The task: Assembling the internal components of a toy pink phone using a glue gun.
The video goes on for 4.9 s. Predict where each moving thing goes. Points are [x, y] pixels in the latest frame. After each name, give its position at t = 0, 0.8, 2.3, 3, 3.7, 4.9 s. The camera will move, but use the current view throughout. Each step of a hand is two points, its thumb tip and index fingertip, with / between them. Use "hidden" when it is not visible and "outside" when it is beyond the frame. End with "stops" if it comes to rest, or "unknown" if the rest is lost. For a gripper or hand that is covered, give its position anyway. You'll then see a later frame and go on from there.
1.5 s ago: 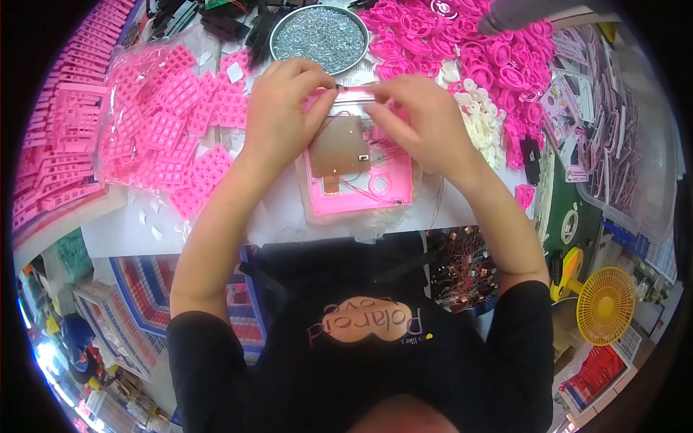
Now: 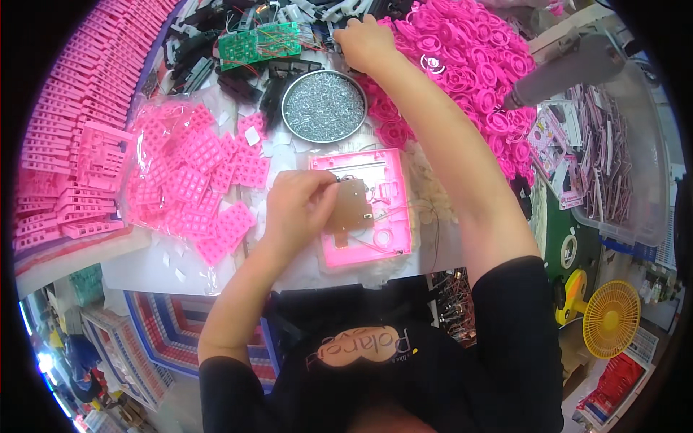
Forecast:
black and gray plastic mechanism: hidden [369, 204] [348, 208] [361, 199] [379, 199] [363, 203]
gray electric screwdriver: [563, 70] [563, 70] [563, 70] [563, 70] [533, 165] [488, 193]
left hand: [333, 189]/[330, 182] [330, 185]/[331, 180] [344, 191]/[340, 189] [329, 113]/[321, 106] [363, 208]/[368, 198] [350, 223]/[343, 193]
right hand: [351, 47]/[343, 38] [384, 222]/[370, 175] [370, 218]/[362, 200] [511, 37]/[521, 15] [472, 184]/[449, 121] [374, 210]/[382, 166]

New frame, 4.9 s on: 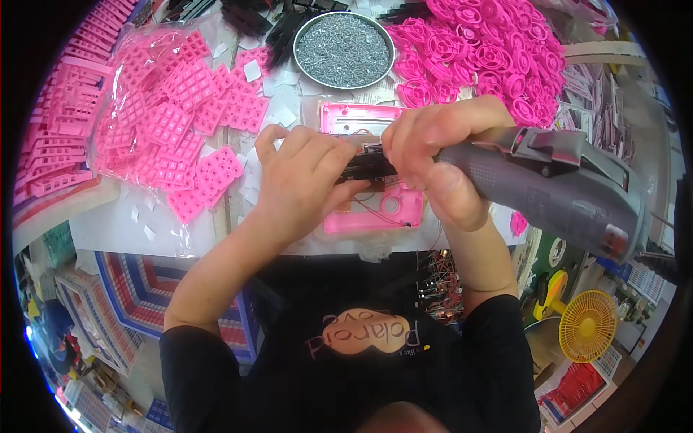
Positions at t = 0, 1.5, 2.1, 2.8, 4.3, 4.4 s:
black and gray plastic mechanism: [367, 165] [370, 122] [376, 118] [389, 118] [368, 117] [358, 116]
gray electric screwdriver: [544, 184] hidden [603, 60] [608, 145] [495, 28] [495, 28]
left hand: [354, 186]/[355, 149] [357, 173]/[351, 124] [347, 64]/[335, 56] [384, 123]/[382, 121] [360, 134]/[374, 103] [342, 138]/[358, 103]
right hand: [427, 176]/[438, 124] [400, 116]/[413, 101] [599, 106]/[648, 112] [547, 115]/[541, 77] [473, 41]/[463, 18] [516, 36]/[495, 8]

